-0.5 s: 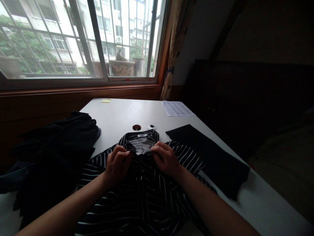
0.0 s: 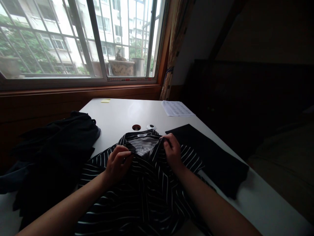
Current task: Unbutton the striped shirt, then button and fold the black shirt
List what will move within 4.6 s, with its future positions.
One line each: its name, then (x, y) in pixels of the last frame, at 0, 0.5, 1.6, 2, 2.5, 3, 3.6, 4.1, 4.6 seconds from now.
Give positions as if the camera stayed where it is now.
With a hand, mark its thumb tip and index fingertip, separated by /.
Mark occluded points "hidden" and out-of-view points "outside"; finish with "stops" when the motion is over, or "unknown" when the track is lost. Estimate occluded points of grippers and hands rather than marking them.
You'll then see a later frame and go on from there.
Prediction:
black shirt with white stripes: (143, 186) (144, 186) (144, 182) (143, 177) (143, 180) (142, 182) stops
left hand: (130, 156)/(132, 154) (134, 162)/(134, 162) (126, 144)/(127, 142) (124, 143)/(124, 145) (143, 157)/(143, 155) (142, 160)/(143, 160) (142, 158)/(143, 160) (141, 160)/(143, 162) (143, 162)/(143, 161)
right hand: (165, 141)/(162, 141) (164, 136)/(161, 136) (157, 160)/(159, 160) (167, 139)/(166, 141) (160, 140)/(160, 142) (156, 145)/(154, 145) (147, 157)/(143, 154) (148, 158)/(147, 156) (147, 155)/(145, 155)

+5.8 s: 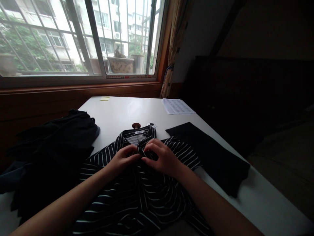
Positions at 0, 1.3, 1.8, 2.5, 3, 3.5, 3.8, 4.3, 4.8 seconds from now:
right hand: (144, 159)/(145, 154) (142, 156)/(144, 154) (144, 152)/(145, 153) stops

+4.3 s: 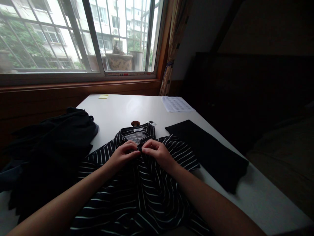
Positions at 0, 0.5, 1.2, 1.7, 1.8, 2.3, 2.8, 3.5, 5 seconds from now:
left hand: (140, 152)/(138, 154) (139, 153)/(136, 155) (139, 152)/(138, 148) (139, 152)/(140, 151) (139, 152)/(139, 151) (139, 150)/(136, 148) (139, 151)/(136, 152) (138, 151)/(136, 152) (134, 146)/(132, 147)
right hand: (143, 150)/(144, 150) (143, 150)/(145, 151) (142, 150)/(144, 151) (141, 151)/(144, 150) (142, 150)/(145, 145) (143, 150)/(142, 149) (149, 142)/(149, 142) (150, 141)/(150, 141) (158, 133)/(157, 137)

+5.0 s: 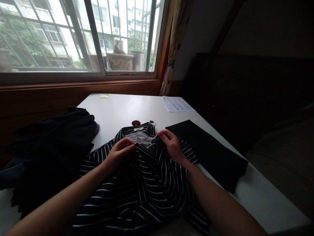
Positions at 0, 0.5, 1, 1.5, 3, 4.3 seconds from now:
left hand: (135, 145)/(133, 146) (130, 139)/(128, 141) (130, 139)/(128, 141) (129, 138)/(127, 141) (142, 154)/(138, 158) (139, 153)/(141, 154)
right hand: (159, 133)/(158, 136) (173, 125)/(172, 127) (158, 136)/(160, 142) (150, 143)/(151, 146) (146, 151)/(146, 152) (144, 154)/(143, 153)

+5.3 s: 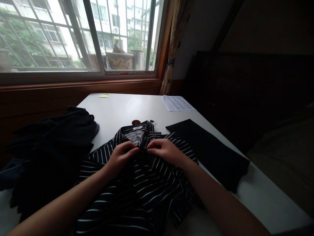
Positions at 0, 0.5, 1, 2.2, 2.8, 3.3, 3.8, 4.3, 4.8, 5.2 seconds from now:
left hand: (139, 150)/(137, 152) (141, 152)/(137, 155) (141, 153)/(138, 154) (140, 154)/(139, 152) (141, 155)/(140, 154) (139, 152)/(138, 153) (137, 150)/(135, 150) (131, 144)/(134, 143) (131, 144)/(130, 145) (132, 145)/(131, 147)
right hand: (147, 151)/(147, 151) (152, 148)/(151, 149) (145, 150)/(144, 151) (144, 152)/(145, 153) (143, 151)/(146, 149) (144, 152)/(143, 152) (152, 142)/(153, 143) (176, 126)/(176, 129) stops

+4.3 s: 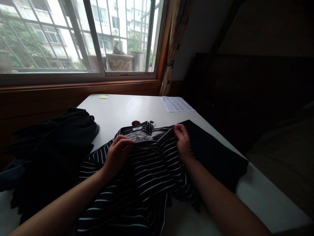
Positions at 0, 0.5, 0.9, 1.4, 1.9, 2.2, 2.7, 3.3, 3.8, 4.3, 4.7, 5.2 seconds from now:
left hand: (131, 145)/(134, 144) (131, 144)/(130, 145) (132, 146)/(131, 147) (130, 145)/(130, 144) (127, 143)/(126, 143) (128, 146)/(130, 142) (140, 157)/(141, 158) (142, 158)/(145, 152) (141, 152)/(140, 152) stops
right hand: (175, 127)/(175, 129) (175, 127)/(174, 129) (175, 127)/(174, 129) (167, 135)/(164, 134) (154, 147)/(148, 146) (152, 148)/(148, 147) (154, 150)/(149, 151) (153, 152)/(149, 154) (151, 153)/(150, 151) (144, 151)/(147, 152) (144, 152)/(147, 154) (143, 153)/(145, 156)

